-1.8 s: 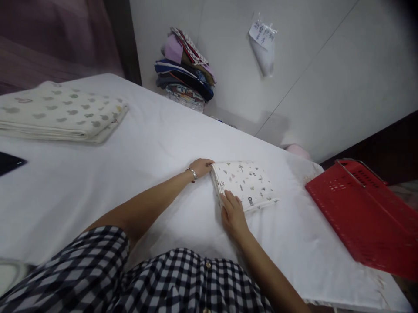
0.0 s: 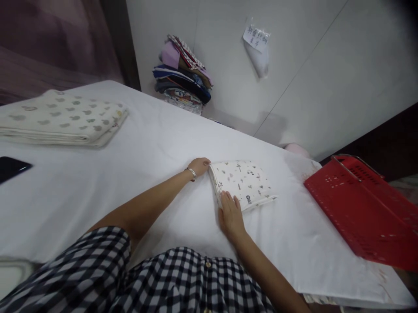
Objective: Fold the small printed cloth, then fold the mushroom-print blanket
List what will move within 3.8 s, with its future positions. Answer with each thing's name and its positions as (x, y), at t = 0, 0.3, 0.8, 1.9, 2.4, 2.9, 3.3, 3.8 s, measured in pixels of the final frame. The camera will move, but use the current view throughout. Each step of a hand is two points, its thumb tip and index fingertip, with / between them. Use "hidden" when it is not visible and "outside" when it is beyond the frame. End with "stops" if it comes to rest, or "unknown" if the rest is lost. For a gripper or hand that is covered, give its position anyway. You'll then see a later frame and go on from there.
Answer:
left hand: (208, 166)/(210, 163) (205, 176)/(218, 170) (225, 189)/(231, 183) (223, 190)/(228, 182) (223, 190)/(228, 183) (230, 215)/(240, 203) unknown
right hand: (223, 209)/(220, 194) (223, 209)/(219, 195) (219, 213)/(218, 197) (272, 197)/(271, 195) (275, 197)/(272, 195) (275, 198)/(273, 195) (281, 191)/(275, 195) (273, 192)/(272, 195)

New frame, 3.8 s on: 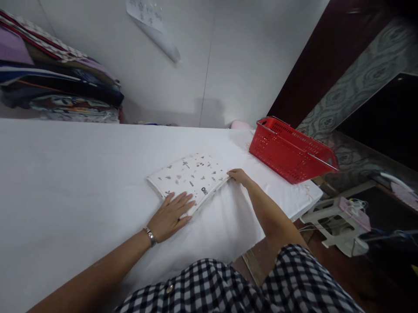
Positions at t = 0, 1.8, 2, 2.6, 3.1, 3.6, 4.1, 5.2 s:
small white printed cloth: (191, 179) (173, 182) (172, 181) (173, 183) (171, 183) (172, 183) (174, 184) (177, 184)
left hand: (190, 218)/(196, 202) (139, 168)/(129, 164) (168, 181)/(163, 169) unknown
right hand: (227, 173)/(228, 176) (208, 186)/(213, 187) (208, 184)/(213, 187) (210, 186)/(214, 174) unknown

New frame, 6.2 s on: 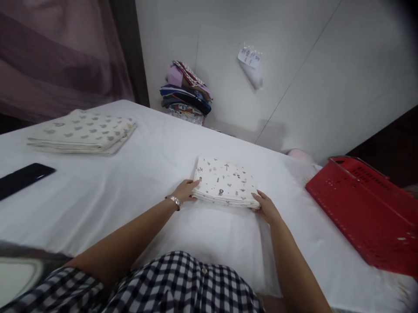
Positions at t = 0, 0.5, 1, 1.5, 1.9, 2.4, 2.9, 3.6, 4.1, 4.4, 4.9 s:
small white printed cloth: (226, 181) (226, 181) (227, 181) (226, 183) (225, 183) (224, 182) (226, 183) (228, 182) (232, 197) (219, 200) (216, 201)
left hand: (201, 181)/(196, 183) (195, 181)/(198, 185) (199, 189)/(196, 193) (197, 184)/(198, 197) (200, 188)/(199, 193) (197, 192)/(191, 179) (191, 201)/(198, 185) (196, 189)/(202, 183) unknown
right hand: (253, 194)/(255, 189) (253, 194)/(254, 190) (255, 194)/(255, 192) (254, 195)/(256, 193) (256, 197)/(258, 191) (258, 201)/(258, 193) (262, 211)/(256, 198) (259, 204)/(258, 193) (279, 172)/(274, 174) (247, 180)/(245, 183) (238, 178)/(236, 173)

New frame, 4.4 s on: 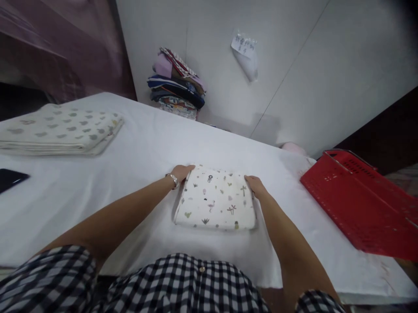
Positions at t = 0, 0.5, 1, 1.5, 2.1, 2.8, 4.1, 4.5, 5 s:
left hand: (194, 167)/(189, 176) (202, 167)/(200, 162) (205, 170)/(203, 171) (204, 171)/(205, 166) (206, 171)/(203, 170) (207, 168)/(202, 171) (214, 183)/(212, 170) (214, 184)/(212, 171) (182, 174)/(182, 177)
right hand: (244, 177)/(243, 180) (235, 175)/(233, 170) (229, 174)/(227, 174) (228, 175)/(224, 170) (226, 173)/(224, 173) (217, 174)/(217, 170) (226, 177)/(228, 169) (224, 179)/(227, 168) (214, 185)/(216, 173)

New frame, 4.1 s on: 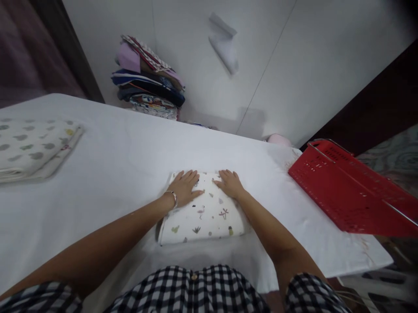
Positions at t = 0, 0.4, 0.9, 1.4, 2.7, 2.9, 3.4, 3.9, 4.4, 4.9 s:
left hand: (203, 191)/(200, 176) (203, 191)/(200, 176) (164, 187)/(165, 189) (176, 200)/(171, 201) (173, 200)/(170, 203) (172, 199)/(169, 203) (172, 199)/(169, 200) (174, 197)/(170, 200) (166, 240)/(163, 242) (164, 239)/(158, 247)
right hand: (215, 181)/(217, 171) (213, 184)/(215, 171) (203, 193)/(204, 179) (184, 180)/(177, 174) (177, 177)/(180, 178) (178, 176)/(180, 176) (178, 175)/(179, 172) (177, 214)/(178, 201) stops

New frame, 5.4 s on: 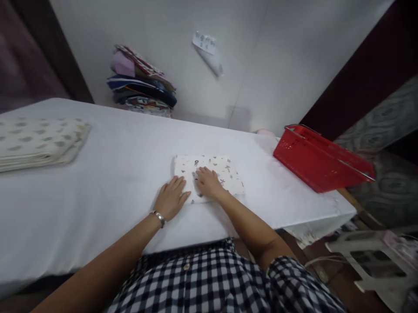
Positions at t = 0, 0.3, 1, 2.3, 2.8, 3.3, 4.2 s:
small white printed cloth: (206, 178) (203, 178) (202, 179) (209, 180) (210, 175) (206, 168) (205, 167)
left hand: (188, 192)/(189, 181) (187, 192)/(187, 183) (192, 169)/(187, 160) (187, 161)/(182, 164) unknown
right hand: (197, 180)/(195, 173) (220, 181)/(223, 174) (216, 165)/(219, 158) (228, 159)/(232, 155) (228, 152)/(232, 147) (220, 157)/(221, 151) (195, 187)/(191, 178)

